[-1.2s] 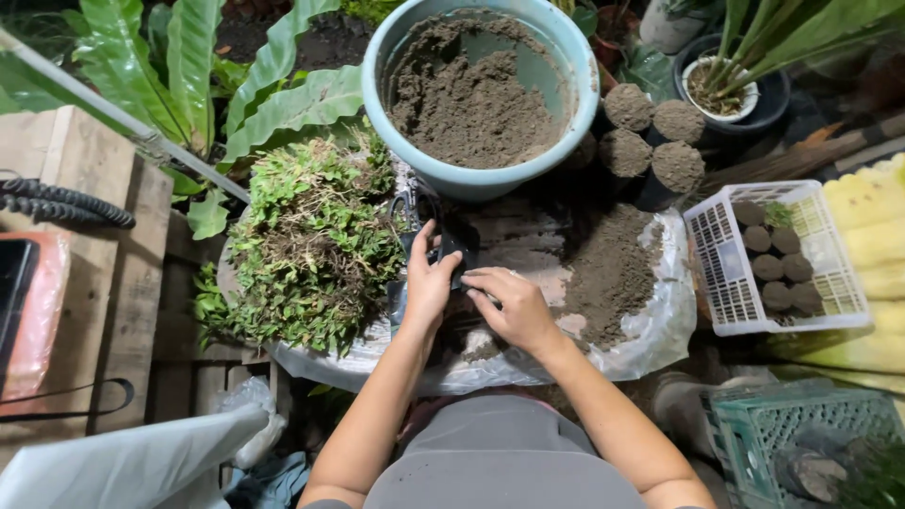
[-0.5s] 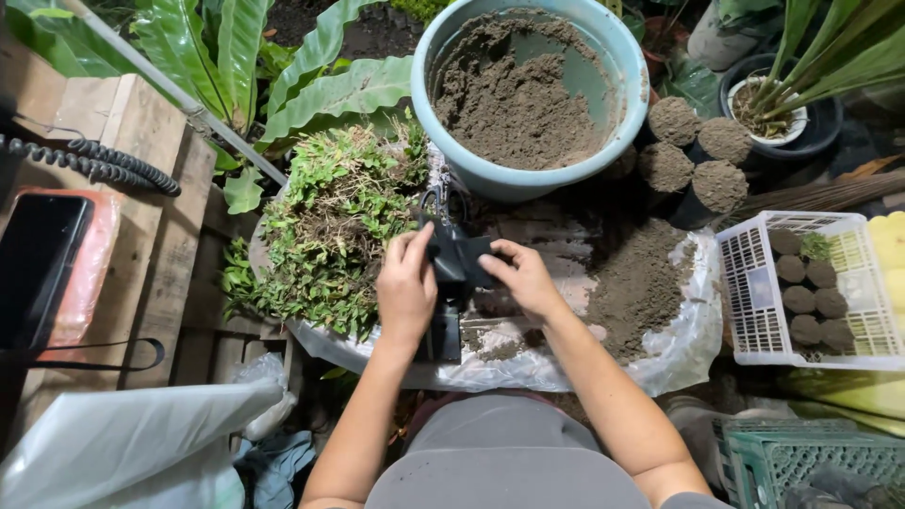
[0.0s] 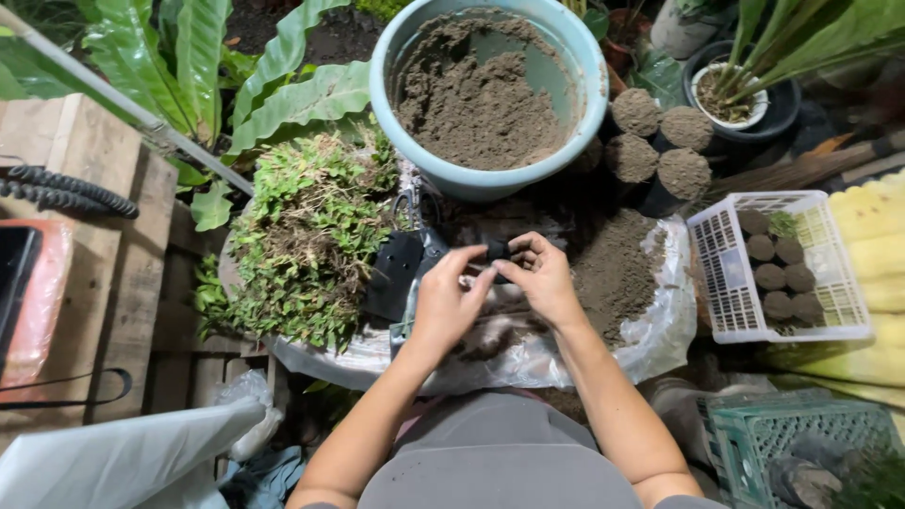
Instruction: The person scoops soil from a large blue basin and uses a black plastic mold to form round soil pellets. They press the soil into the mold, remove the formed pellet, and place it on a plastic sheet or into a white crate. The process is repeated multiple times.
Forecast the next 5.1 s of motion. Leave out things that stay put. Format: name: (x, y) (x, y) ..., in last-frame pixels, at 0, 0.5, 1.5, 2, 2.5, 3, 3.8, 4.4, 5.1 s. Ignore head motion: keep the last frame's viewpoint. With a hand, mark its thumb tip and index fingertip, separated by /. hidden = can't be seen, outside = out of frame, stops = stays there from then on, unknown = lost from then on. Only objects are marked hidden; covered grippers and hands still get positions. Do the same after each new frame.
small black plastic planting bag: (495, 254) (525, 251) (522, 256) (521, 258) (521, 249) (511, 247) (511, 247) (526, 251) (523, 268)
handful of brown soil: hidden hidden hidden hidden hidden hidden hidden (605, 114) (527, 255)
left hand: (490, 270)/(482, 247) (493, 261)/(495, 236) (514, 275)/(528, 239) (495, 261)/(503, 258) (487, 257)/(501, 241) (482, 254)/(494, 240) (482, 251)/(493, 241) (500, 256)/(511, 238) (506, 259)/(508, 234)
right hand: (499, 265)/(507, 248) (554, 251)/(559, 236) (525, 283)/(524, 280) (536, 281)/(534, 282) (502, 112)/(485, 94) (443, 152)/(486, 125) (454, 171)/(450, 154) (601, 75)/(589, 87) (514, 232)/(513, 240)

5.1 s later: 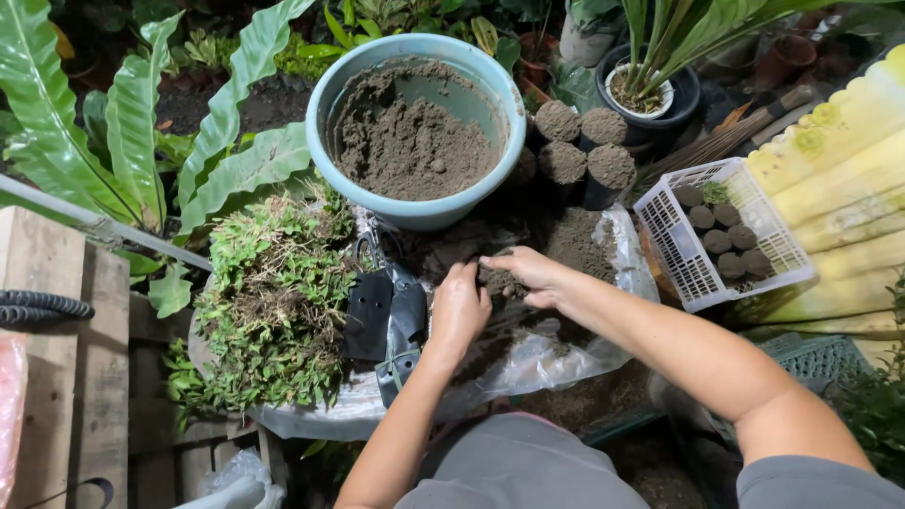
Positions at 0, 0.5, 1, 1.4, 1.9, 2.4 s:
small black plastic planting bag: (498, 291) (498, 288) (495, 279) (494, 275) (483, 279) (504, 276)
left hand: (480, 287)/(477, 263) (484, 290)/(476, 255) (483, 288)/(473, 256) (482, 285)/(475, 257) (464, 279)/(461, 274) (477, 261)/(487, 249)
right hand: (482, 259)/(483, 267) (495, 251)/(485, 262) (496, 255)/(490, 259) (498, 255)/(488, 250) (507, 256)/(509, 234) (526, 260)/(529, 238)

